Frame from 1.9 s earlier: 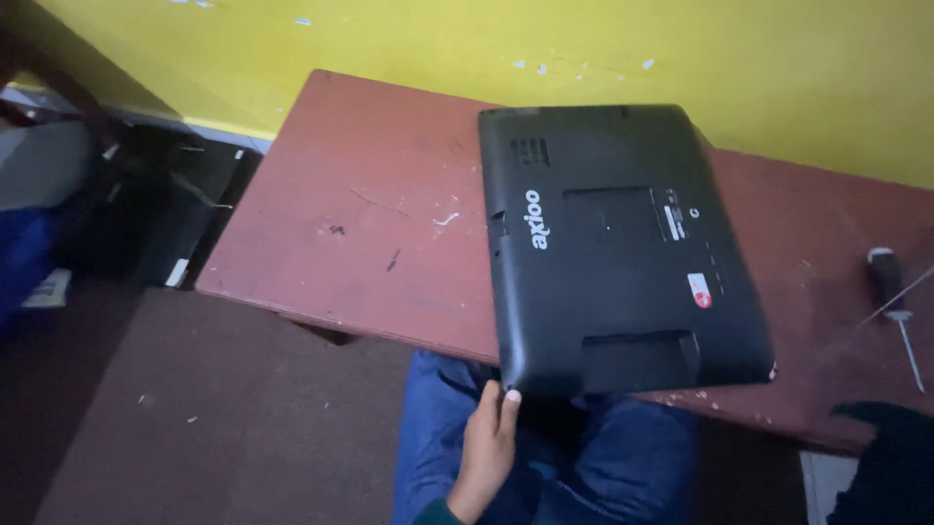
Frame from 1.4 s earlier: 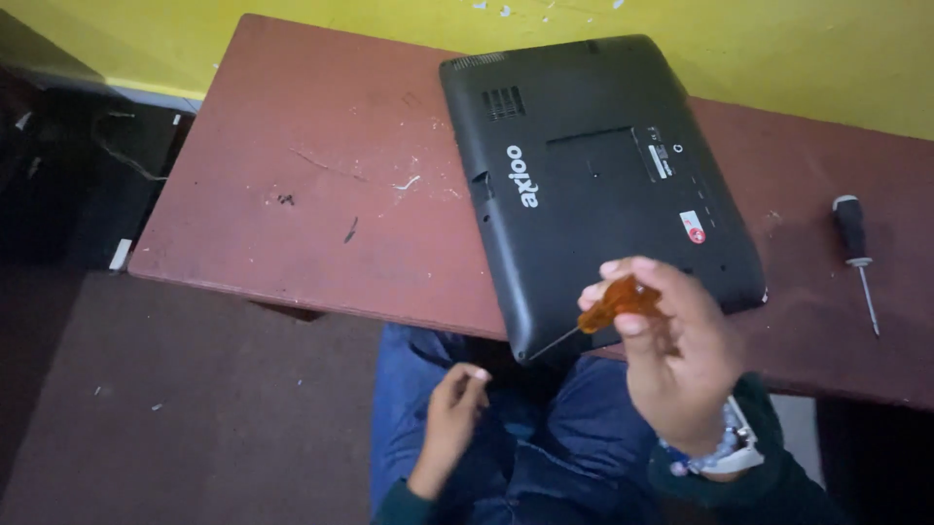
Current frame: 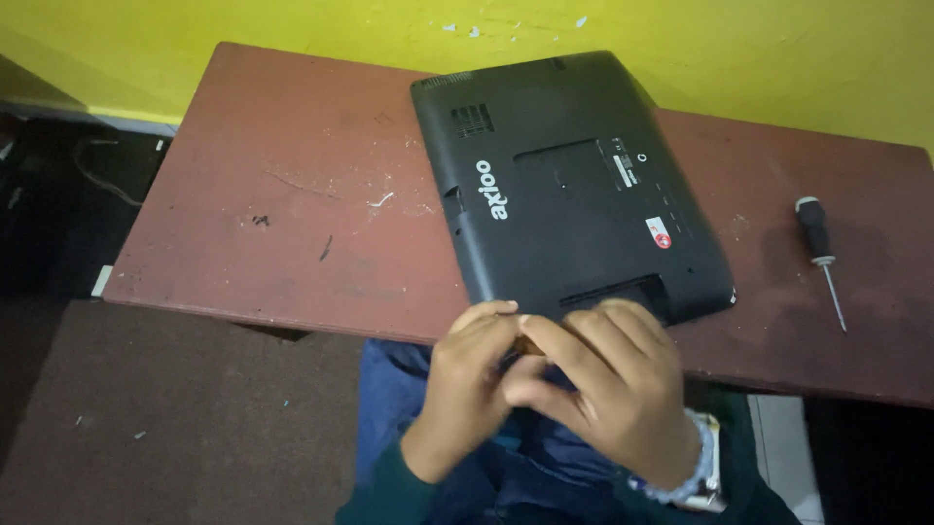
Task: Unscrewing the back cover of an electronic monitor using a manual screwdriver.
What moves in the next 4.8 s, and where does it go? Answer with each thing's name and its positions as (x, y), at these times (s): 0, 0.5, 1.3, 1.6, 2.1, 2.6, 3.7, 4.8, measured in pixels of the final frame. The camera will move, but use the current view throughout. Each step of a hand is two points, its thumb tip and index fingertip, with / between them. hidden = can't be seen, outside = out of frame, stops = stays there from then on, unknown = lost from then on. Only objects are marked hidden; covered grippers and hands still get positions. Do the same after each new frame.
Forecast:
orange-handled screwdriver: (527, 344) (525, 339) (522, 333) (540, 328) (527, 342) (531, 339) (551, 329) (646, 321)
left hand: (541, 357)/(538, 341) (550, 358)/(544, 331) (520, 359)/(508, 357) (519, 367)/(519, 345) (513, 357)/(487, 370) (506, 364)/(501, 359) (490, 376)/(487, 361) (265, 243)/(271, 242)
right hand: (516, 373)/(530, 327) (543, 364)/(515, 341) (518, 371)/(514, 336) (519, 350)/(505, 345) (510, 354)/(500, 350) (507, 358)/(500, 345) (527, 350)/(514, 352) (592, 335)/(584, 329)

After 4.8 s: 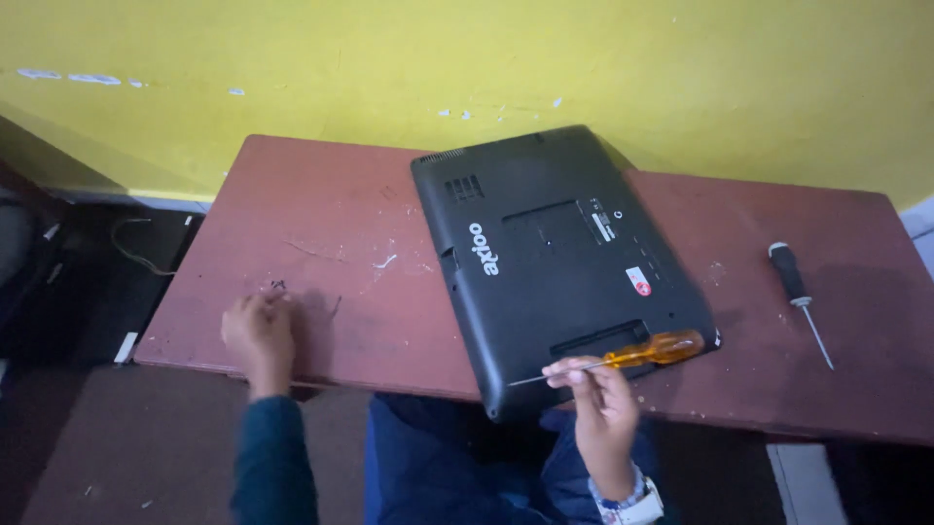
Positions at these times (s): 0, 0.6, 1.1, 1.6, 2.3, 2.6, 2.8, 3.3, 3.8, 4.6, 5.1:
black Axioo monitor: (556, 265) (556, 265) (566, 256) (529, 265) (541, 272) (538, 272) (543, 278) stops
orange-handled screwdriver: (625, 357) (694, 347) (711, 334) (718, 197) (630, 372) (632, 379) (624, 377) (607, 350) (615, 376) (597, 353) (620, 358)
left hand: (282, 303)/(287, 302) (321, 263)/(314, 252) (461, 177)/(446, 155) (416, 302)/(355, 313) (409, 353)/(378, 331) (410, 351)/(382, 329) (418, 334)/(391, 321) (652, 341)/(623, 329) (609, 381)/(618, 344) (625, 362)/(602, 358) (607, 372)/(601, 368)
right hand: (577, 373)/(569, 368) (664, 355)/(660, 354) (684, 341)/(683, 338) (695, 222)/(692, 222) (597, 377)/(587, 366) (599, 376)/(586, 368) (597, 375)/(584, 365) (593, 380)/(588, 381) (598, 385)/(580, 377) (588, 376)/(587, 373) (582, 386)/(585, 368)

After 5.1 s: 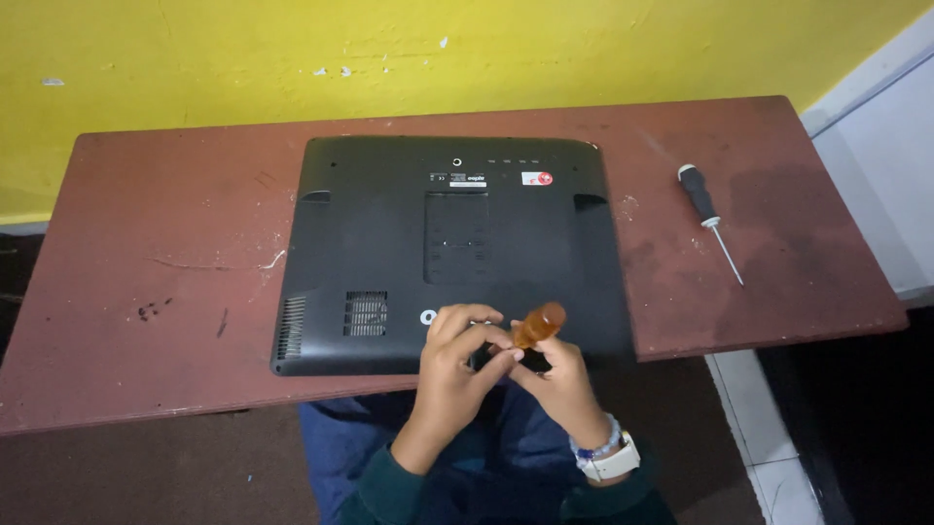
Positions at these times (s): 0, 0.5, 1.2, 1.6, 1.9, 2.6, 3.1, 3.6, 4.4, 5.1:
orange-handled screwdriver: (534, 328) (528, 328) (523, 325) (540, 316) (538, 325) (568, 328) (553, 317) (556, 251) (647, 231) (353, 314)
left hand: (518, 349)/(511, 346) (515, 352)/(509, 348) (504, 353)/(506, 344) (463, 331)/(459, 316) (393, 322)/(378, 307) (427, 348)/(408, 320) (450, 348)/(443, 338) (131, 327)/(116, 333) (171, 349)/(155, 338) (163, 358)/(154, 343)
right hand: (503, 361)/(505, 341) (506, 363)/(503, 353) (503, 359)/(504, 354) (496, 354)/(498, 351) (499, 355)/(493, 355) (508, 345)/(499, 348) (468, 343)/(457, 343) (492, 316)/(484, 323) (559, 253)/(564, 257) (334, 364)/(331, 364)

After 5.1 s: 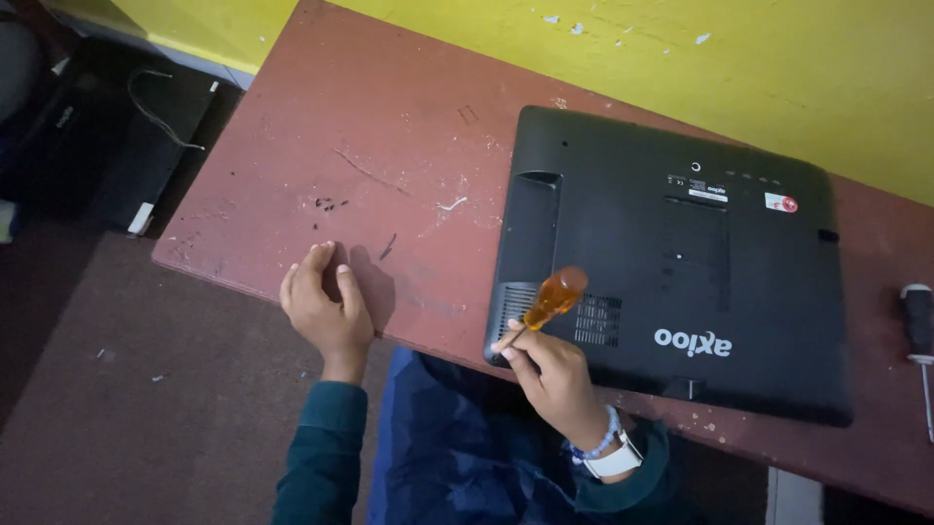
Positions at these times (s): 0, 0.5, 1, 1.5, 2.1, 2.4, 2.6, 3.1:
orange-handled screwdriver: (543, 308) (549, 311) (535, 319) (530, 336) (522, 328) (532, 320) (548, 309) (518, 319)
left hand: (338, 268)/(333, 248) (338, 269)/(328, 250) (492, 322)/(528, 244) (584, 373)/(543, 318) (536, 362)/(518, 363) (538, 353)/(514, 362) (539, 365)/(536, 345) (529, 353)/(503, 364)
right hand: (507, 350)/(499, 347) (506, 349)/(502, 347) (507, 349)/(507, 351) (499, 360)/(500, 342) (496, 363)/(499, 347) (504, 360)/(513, 370) (505, 356)/(509, 362) (537, 346)/(531, 322)

